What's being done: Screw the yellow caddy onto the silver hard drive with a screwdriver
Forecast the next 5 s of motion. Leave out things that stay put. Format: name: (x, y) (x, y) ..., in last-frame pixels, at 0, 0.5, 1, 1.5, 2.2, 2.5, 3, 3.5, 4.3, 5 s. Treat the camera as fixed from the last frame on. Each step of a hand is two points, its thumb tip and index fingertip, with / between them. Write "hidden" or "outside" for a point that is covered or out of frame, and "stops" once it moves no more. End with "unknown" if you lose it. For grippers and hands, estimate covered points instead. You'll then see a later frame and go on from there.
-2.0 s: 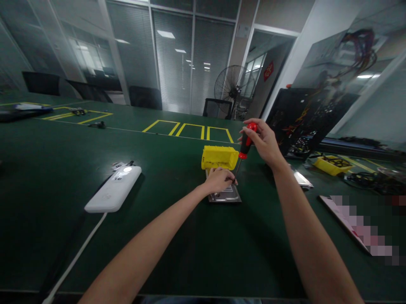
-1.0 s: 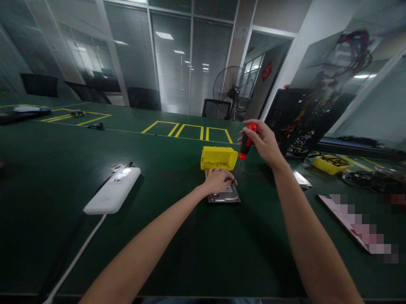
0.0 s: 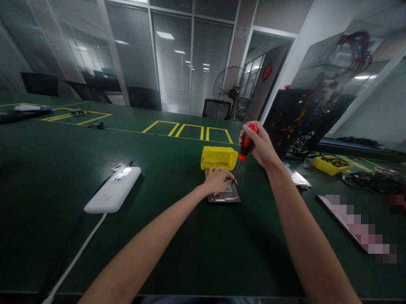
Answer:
right hand: (246, 128)/(246, 128) (248, 129)/(246, 128) (245, 129)/(251, 130) (251, 124)/(245, 130) (253, 123)/(245, 125) (251, 125)/(246, 128) (250, 125)/(249, 128) stops

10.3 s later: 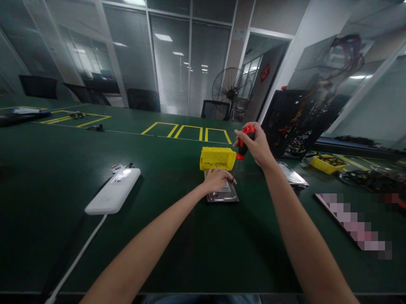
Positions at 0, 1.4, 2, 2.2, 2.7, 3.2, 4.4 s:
left hand: (225, 178)/(235, 183) (227, 179)/(236, 175) (231, 181)/(235, 176) (231, 180)/(234, 183) stops
right hand: (236, 133)/(244, 129) (245, 126)/(248, 130) (244, 127)/(247, 132) (248, 125)/(246, 128) (241, 133)/(247, 131) stops

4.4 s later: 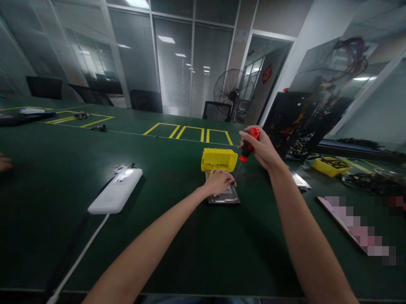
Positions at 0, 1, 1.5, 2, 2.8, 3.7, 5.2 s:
left hand: (232, 179)/(234, 186) (232, 180)/(234, 186) (232, 180)/(235, 186) (233, 179)/(236, 186) (234, 169)/(237, 186) (234, 171)/(235, 187) (231, 178)/(234, 185)
right hand: (243, 133)/(246, 132) (248, 129)/(246, 130) (248, 128)/(246, 130) (246, 129)/(249, 131) (249, 127)/(248, 132) (250, 127)/(244, 128) (243, 131)/(246, 129)

